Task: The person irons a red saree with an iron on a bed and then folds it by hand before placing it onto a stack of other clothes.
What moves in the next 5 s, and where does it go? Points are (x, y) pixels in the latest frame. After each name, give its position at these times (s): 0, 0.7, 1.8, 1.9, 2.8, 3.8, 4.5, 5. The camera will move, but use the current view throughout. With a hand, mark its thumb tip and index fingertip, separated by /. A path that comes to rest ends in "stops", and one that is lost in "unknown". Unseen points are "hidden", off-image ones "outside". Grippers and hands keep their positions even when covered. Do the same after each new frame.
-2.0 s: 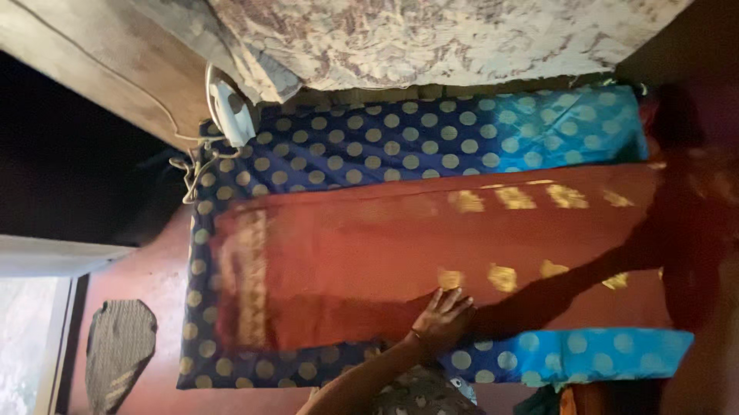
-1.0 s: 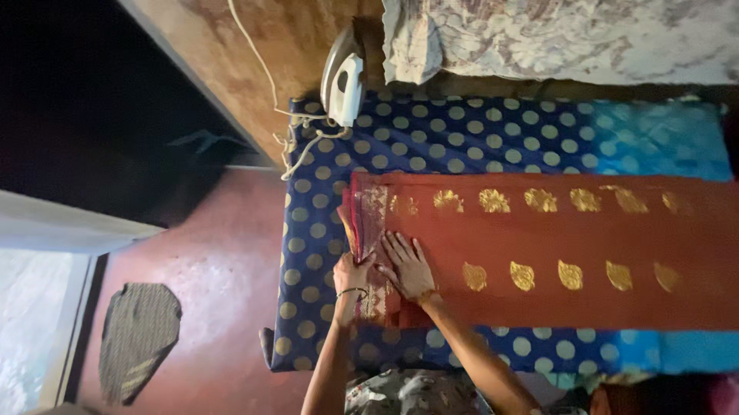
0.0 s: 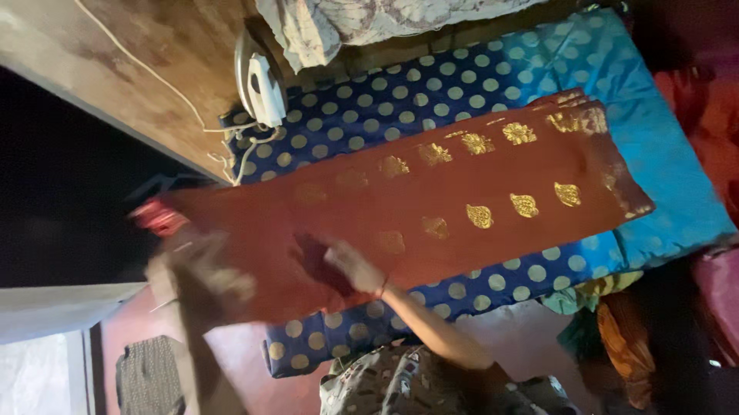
red saree with gold motifs: (398, 213) (475, 194) (512, 179) (511, 177) (511, 182) (492, 179) (513, 180) (516, 180)
left hand: (293, 214)/(271, 208) (420, 252)/(398, 222) (451, 216)/(432, 197) (440, 214)/(426, 196) (442, 215)/(405, 204) (450, 168)/(432, 144) (522, 208)/(512, 179) (462, 196)/(447, 198)
right hand: (329, 256)/(320, 238) (477, 177)/(485, 184) (582, 161)/(602, 135) (524, 169)/(531, 156) (536, 180)/(550, 151) (564, 149)/(537, 147) (557, 157)/(565, 151) (479, 192)/(485, 164)

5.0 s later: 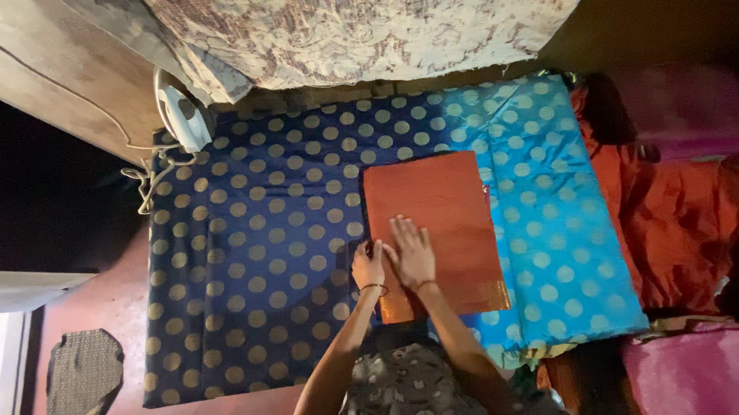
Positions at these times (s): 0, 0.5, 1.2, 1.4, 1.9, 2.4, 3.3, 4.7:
red saree with gold motifs: (433, 235) (435, 237) (455, 257) (460, 255) (562, 215) outside outside outside
left hand: (379, 243)/(368, 242) (403, 250)/(388, 242) (345, 241)/(366, 240) (396, 233)/(392, 247) (481, 195)/(480, 194) (649, 125)/(638, 123) (633, 194)/(622, 166) (689, 314)/(682, 281)
right hand: (384, 245)/(394, 217) (443, 257)/(480, 244) (516, 268)/(522, 257) (527, 243)/(533, 252) (622, 194)/(623, 185) outside (618, 155)/(636, 136) (666, 308)/(657, 302)

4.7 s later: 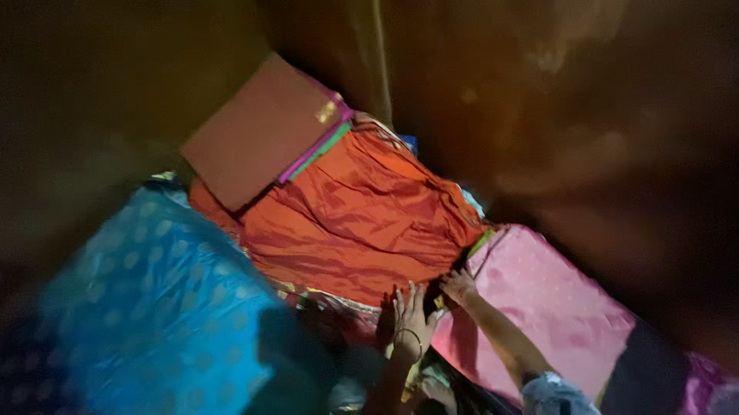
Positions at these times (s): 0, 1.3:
pink satin cloth: (543, 309) (561, 336)
left hand: (436, 315)/(415, 285) (482, 368)/(469, 331)
right hand: (443, 291)/(438, 285) (500, 309)/(494, 300)

